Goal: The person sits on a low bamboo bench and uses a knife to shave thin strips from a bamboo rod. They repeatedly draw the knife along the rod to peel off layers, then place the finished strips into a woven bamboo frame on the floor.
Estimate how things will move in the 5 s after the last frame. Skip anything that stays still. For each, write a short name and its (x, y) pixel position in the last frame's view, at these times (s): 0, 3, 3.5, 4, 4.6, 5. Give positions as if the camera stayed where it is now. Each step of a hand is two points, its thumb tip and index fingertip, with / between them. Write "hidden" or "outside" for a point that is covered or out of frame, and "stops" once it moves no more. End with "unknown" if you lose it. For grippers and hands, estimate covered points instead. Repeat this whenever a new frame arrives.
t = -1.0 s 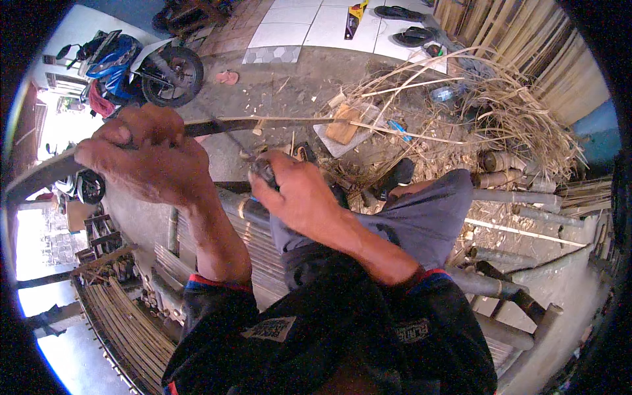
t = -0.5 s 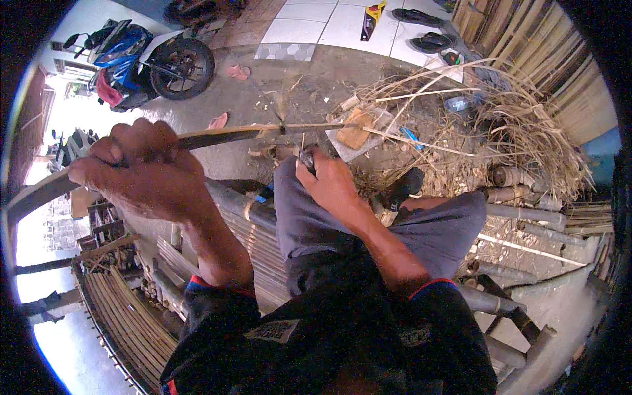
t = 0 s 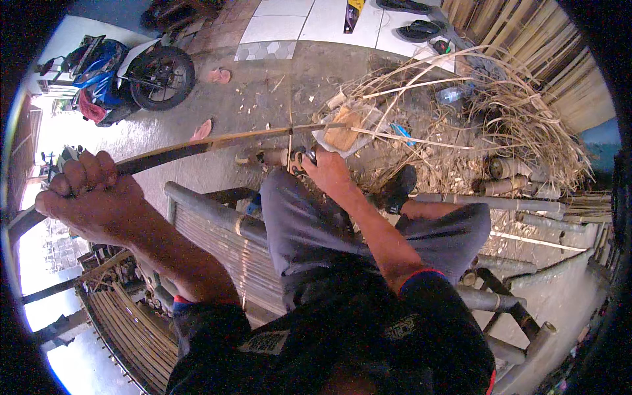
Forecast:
long knife with black handle: (294, 136) (428, 67) (526, 209) (534, 261) (363, 143) (219, 158)
long bamboo strip: (148, 160) hidden (243, 113) (256, 117) (155, 126) (92, 220)
right hand: (296, 163)/(309, 163) (419, 94)/(424, 99) (499, 210)/(498, 213) (513, 255)/(505, 263) (373, 217)/(386, 196) (260, 245)/(273, 214)

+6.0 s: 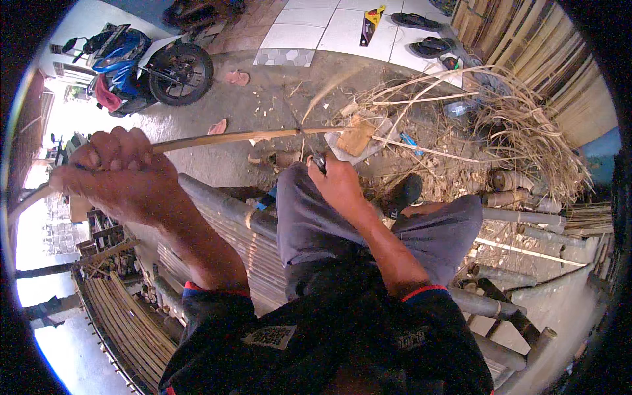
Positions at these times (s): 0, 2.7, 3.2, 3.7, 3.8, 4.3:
long knife with black handle: (301, 130) (391, 98) (427, 89) (534, 221) (520, 234) (496, 216)
long bamboo strip: (168, 145) hidden hidden (274, 87) (272, 88) outside
right hand: (294, 173)/(308, 169) (381, 115)/(386, 122) (407, 118)/(411, 122) (509, 236)/(504, 243) (499, 249)/(494, 257) (477, 231)/(476, 236)

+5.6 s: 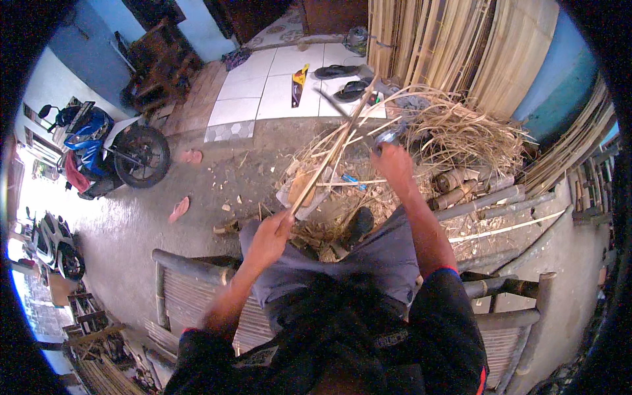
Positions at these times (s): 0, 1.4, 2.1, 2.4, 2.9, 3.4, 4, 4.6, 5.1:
long knife with black handle: (351, 120) (288, 201) (306, 192) (334, 160) (355, 162) (384, 139) (384, 170) (367, 175) (285, 139)
long bamboo strip: (318, 174) (299, 206) (298, 227) (293, 246) (303, 245) (313, 235) (118, 173) (150, 164) (192, 125)
left hand: (289, 216)/(289, 210) (300, 210)/(303, 209) (277, 271)/(280, 258) (271, 288)/(271, 276) (271, 296)/(273, 284) (261, 297)/(263, 285) (46, 105)/(52, 105) (89, 103)/(100, 105) (187, 102)/(186, 101)
right hand: (368, 161)/(376, 154) (325, 218)/(332, 211) (353, 192)/(362, 188) (375, 177)/(383, 173) (389, 170)/(399, 170) (401, 174)/(411, 175) (375, 200)/(372, 186) (363, 205)/(364, 207) (295, 182)/(285, 175)

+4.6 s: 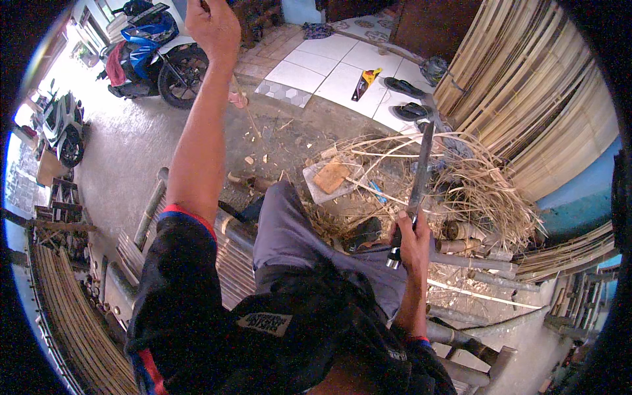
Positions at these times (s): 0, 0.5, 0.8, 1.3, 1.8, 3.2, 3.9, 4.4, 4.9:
long knife with black handle: (417, 190) (393, 124) (405, 56) (386, 49) (387, 47) (381, 3) (407, 22) (483, 2) outside
long bamboo strip: (232, 77) (298, 65) (327, 84) (324, 91) (325, 90) (332, 58) (360, 71) (310, 53) (333, 70)
left hand: outside (308, 43)/(303, 42) (337, 86)/(331, 70) (338, 98)/(331, 80) (334, 98)/(329, 78) unknown
right hand: (403, 213)/(401, 215) (386, 163)/(373, 153) (423, 86)/(376, 86) (413, 72)/(368, 122) (411, 69)/(369, 123) (394, 19)/(376, 55) (414, 44)/(402, 49) outside outside

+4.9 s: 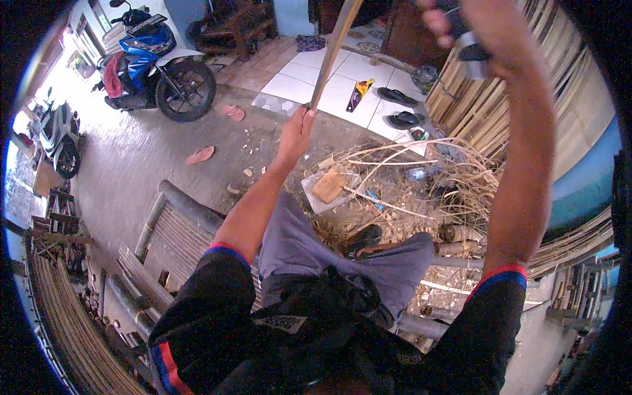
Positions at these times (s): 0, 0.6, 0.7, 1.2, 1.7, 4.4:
long knife with black handle: (454, 18) (395, 9) (409, 13) (423, 22) (400, 33) (306, 122)
long bamboo strip: (321, 84) (333, 68) (331, 69) (325, 95) (347, 77) hidden
left hand: (310, 116)/(308, 112) outside outside (313, 145)/(303, 137) outside unknown
right hand: outside (396, 2)/(386, 22) outside/(398, 17) (424, 7)/(415, 18) (393, 45)/(393, 50) (319, 148)/(326, 150)

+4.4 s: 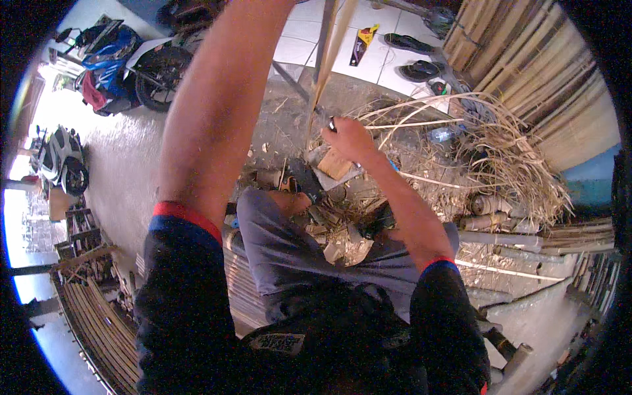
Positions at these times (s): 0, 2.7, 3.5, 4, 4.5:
long knife with black handle: (306, 97) (352, 128) (360, 160) (341, 162) (307, 166)
long bamboo strip: hidden (378, 40) (273, 64) (198, 99) (222, 155)
thin pale bamboo sliver: hidden (389, 71) (420, 107) stops
right hand: (326, 131)/(338, 130) (363, 150)/(372, 151) (354, 180)/(360, 185) (342, 195)/(355, 189) (311, 195)/(321, 192)

